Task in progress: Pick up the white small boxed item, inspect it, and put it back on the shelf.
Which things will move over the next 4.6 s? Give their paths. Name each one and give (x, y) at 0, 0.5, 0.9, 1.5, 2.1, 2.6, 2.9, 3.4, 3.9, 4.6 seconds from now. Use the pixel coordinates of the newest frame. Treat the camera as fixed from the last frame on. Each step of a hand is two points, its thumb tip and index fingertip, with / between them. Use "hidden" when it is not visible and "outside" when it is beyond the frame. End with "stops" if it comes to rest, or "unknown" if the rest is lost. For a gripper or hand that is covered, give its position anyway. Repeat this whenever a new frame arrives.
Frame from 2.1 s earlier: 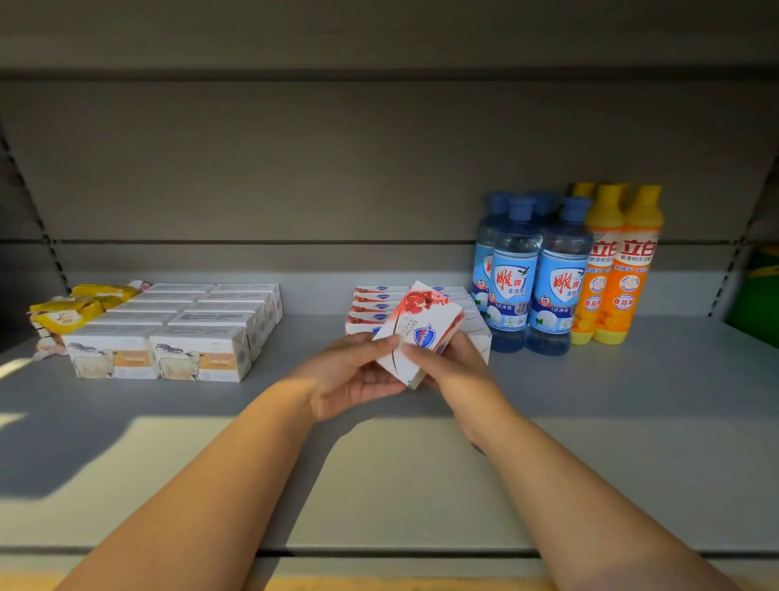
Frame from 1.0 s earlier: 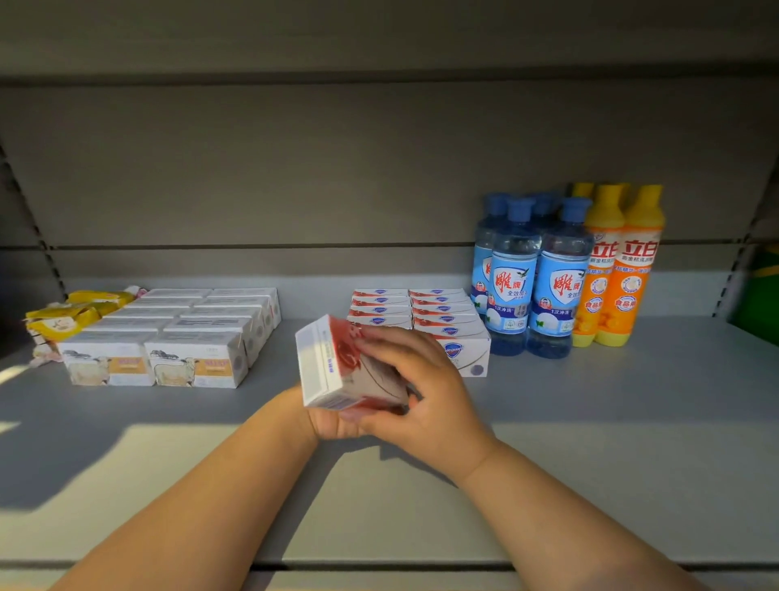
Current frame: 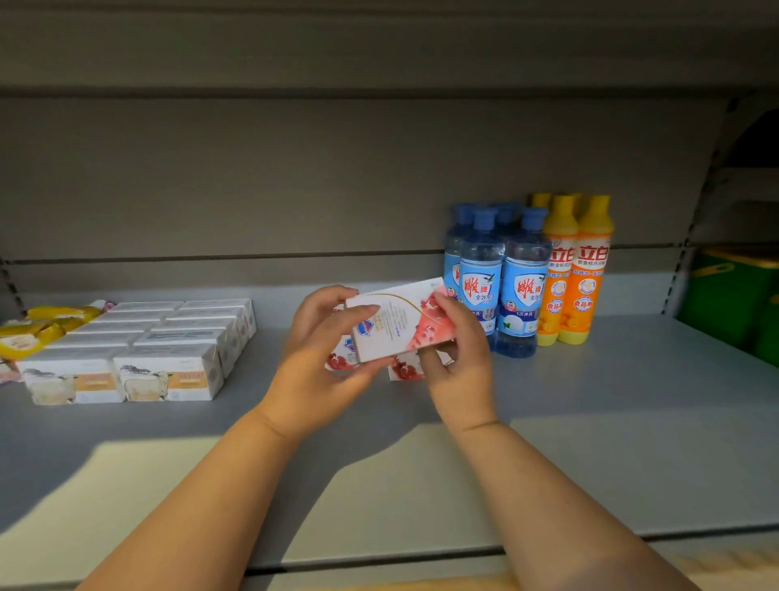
white and red pomegranate soap box: (400, 319) (360, 374) (346, 378) (350, 362) (341, 368) stops
white and orange soap box: (167, 374) (167, 374) (167, 374) (167, 374) (167, 374) (157, 374) (150, 395) (253, 358) (347, 348) (347, 376)
left hand: (383, 352)/(376, 308) (357, 366)/(348, 349) (344, 375)/(329, 359) (357, 358)/(345, 341) (266, 336)/(263, 318) (202, 391)/(213, 341) (194, 385)/(202, 357) (250, 327)/(221, 320) (307, 326)/(332, 331) (342, 362)/(321, 317)
right hand: (422, 343)/(435, 291) (383, 357)/(387, 375) (383, 400)/(394, 393) (383, 397)/(387, 390) (359, 410)/(351, 398) (358, 410)/(354, 393) (358, 410)/(357, 389) (357, 406)/(355, 382) (356, 380)/(375, 346) (365, 370)/(373, 349)

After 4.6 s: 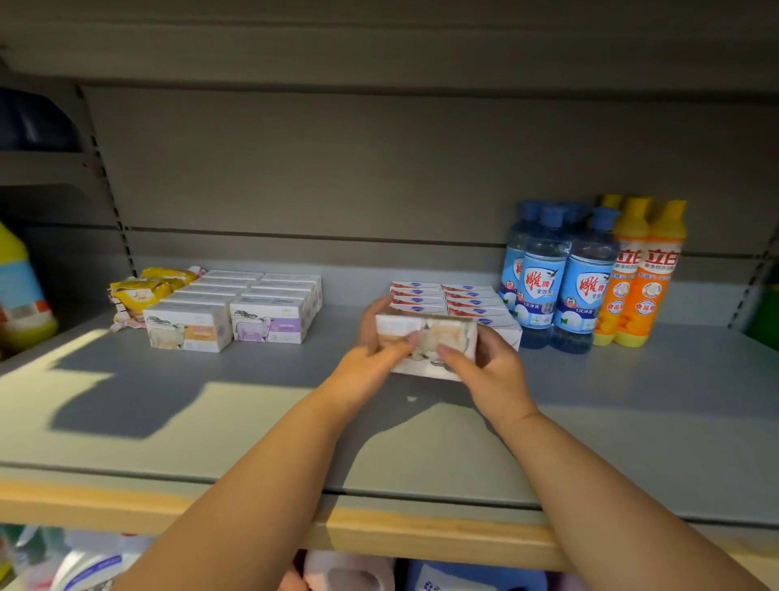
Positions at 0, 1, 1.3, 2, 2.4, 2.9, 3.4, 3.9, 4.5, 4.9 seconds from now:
white and orange soap box: (426, 345) (428, 340) (441, 352) (429, 343) (431, 340) (425, 348) (368, 361) (435, 328) (406, 346) (390, 373)
left hand: (418, 334)/(402, 293) (376, 308)/(400, 324) (437, 368)/(416, 309) (401, 327)/(446, 363) (433, 350)/(415, 309) (399, 334)/(421, 350) (336, 296)/(384, 321) (407, 326)/(408, 313) (385, 320)/(388, 312) (375, 374)/(366, 346)
right hand: (436, 344)/(445, 325) (441, 338)/(461, 302) (463, 332)/(433, 351) (411, 363)/(422, 333) (431, 371)/(438, 302) (433, 334)/(452, 314) (392, 385)/(366, 384) (446, 328)/(472, 309) (421, 343)/(423, 333) (406, 383)/(412, 343)

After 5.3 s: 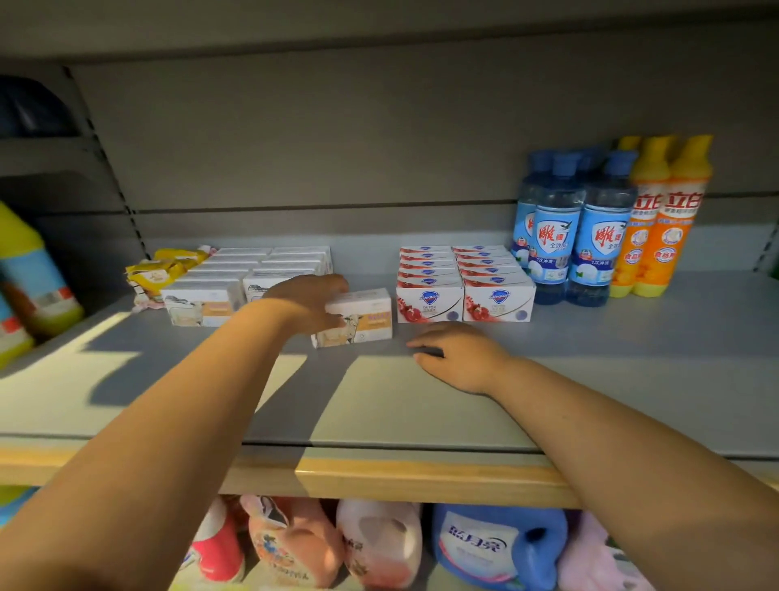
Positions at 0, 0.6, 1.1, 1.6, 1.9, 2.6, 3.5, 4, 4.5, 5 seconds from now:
white and orange soap box: (354, 318) (373, 274) (376, 262) (369, 257) stops
white and purple soap box: (269, 286) (269, 286) (269, 286) (269, 286) (274, 289) (314, 251) (445, 254) (452, 255) (438, 288) (457, 272)
left hand: (343, 316)/(343, 287) (365, 282)/(359, 258) (367, 269)/(361, 240) (311, 290)/(303, 261) (293, 304)/(298, 268) (330, 256)/(301, 261) (430, 252)/(421, 229) (435, 258)/(418, 209) (405, 262)/(426, 279) (459, 270)/(446, 241)
right hand: (416, 351)/(407, 343) (411, 349)/(398, 335) (411, 346)/(402, 329) (411, 347)/(405, 330) (412, 347)/(408, 334) (420, 337)/(409, 328) (452, 294)/(460, 249) (456, 277)/(452, 264) (430, 305)/(463, 241) (494, 249)/(450, 295)

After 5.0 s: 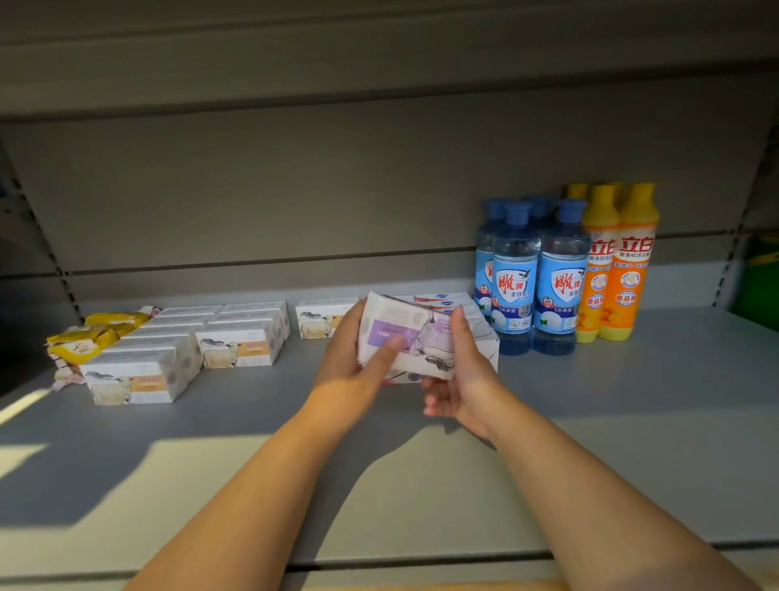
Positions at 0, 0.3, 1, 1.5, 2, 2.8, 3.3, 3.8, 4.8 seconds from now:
white and purple soap box: (408, 338) (376, 345) (420, 358) (414, 347) (397, 340) (393, 347) (343, 365) (285, 378) (330, 327)
left hand: (409, 336)/(395, 303) (346, 307)/(336, 308) (429, 370)/(418, 324) (389, 330)/(401, 304) (364, 317)/(385, 328) (383, 340)/(367, 312) (347, 339)/(338, 335) (297, 364)/(278, 348) (338, 324)/(327, 298)
right hand: (449, 307)/(406, 359) (403, 331)/(389, 353) (398, 360)/(411, 324) (417, 340)/(392, 363) (399, 340)/(368, 371) (413, 349)/(424, 303) (378, 382)/(379, 390) (380, 423)/(375, 407) (373, 416)/(365, 401)

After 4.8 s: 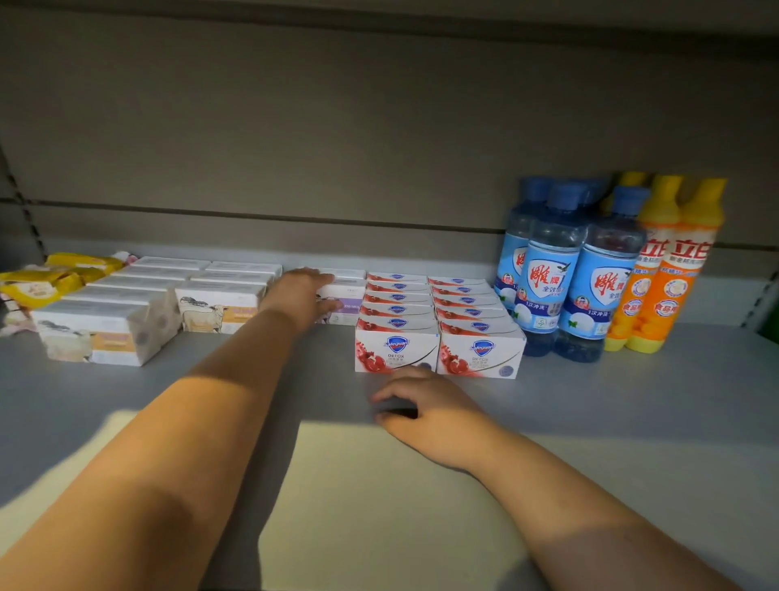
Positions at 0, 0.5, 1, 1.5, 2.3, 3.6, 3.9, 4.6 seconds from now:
white and purple soap box: (337, 302) (318, 302) stops
white and orange soap box: (220, 308) (220, 308) (212, 311) (280, 291) (412, 318) (411, 327) (421, 344) (440, 340)
left hand: (340, 298)/(330, 268) (337, 292)/(325, 257) (246, 328)/(241, 284) (295, 254)/(272, 280) (397, 287)/(393, 257) (348, 267)/(380, 303) (391, 330)/(423, 380) (462, 392)/(461, 299)
right hand: (374, 410)/(365, 391) (379, 408)/(369, 392) (381, 407)/(371, 397) (383, 403)/(372, 392) (437, 348)/(434, 308) (395, 364)/(454, 278) (396, 384)/(451, 272) (387, 379)/(402, 324)

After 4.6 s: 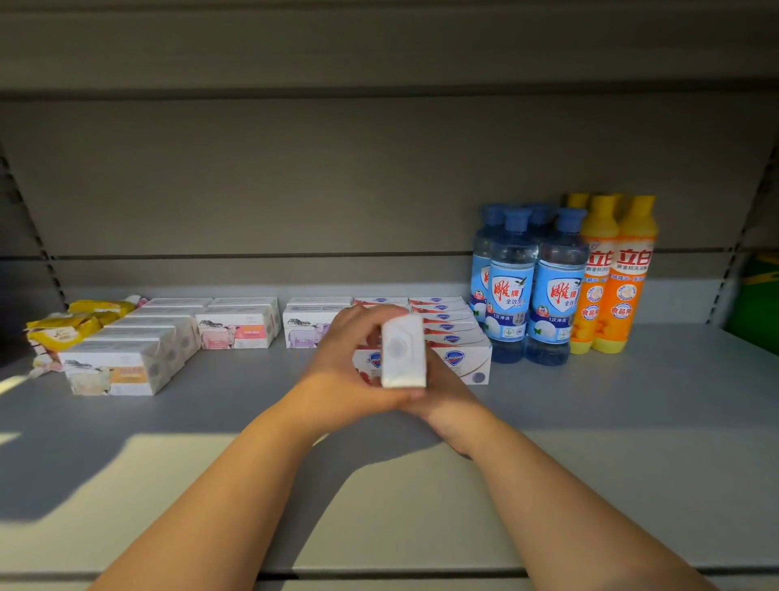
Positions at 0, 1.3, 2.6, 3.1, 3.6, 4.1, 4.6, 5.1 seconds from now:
white and orange soap box: (403, 351) (390, 344) (357, 331) (382, 348) (317, 337) (274, 362) (311, 347) (320, 338)
left hand: (422, 393)/(414, 315) (383, 332)/(377, 299) (310, 280)/(381, 308) (343, 301)/(389, 341) (325, 322)/(320, 301) (288, 367)/(292, 321) (319, 350)/(329, 317) (331, 345)/(328, 292)
right hand: (367, 390)/(379, 341) (427, 323)/(398, 355) (386, 362)/(367, 334) (376, 371)/(386, 327) (361, 410)/(371, 333) (363, 418)/(356, 403) stops

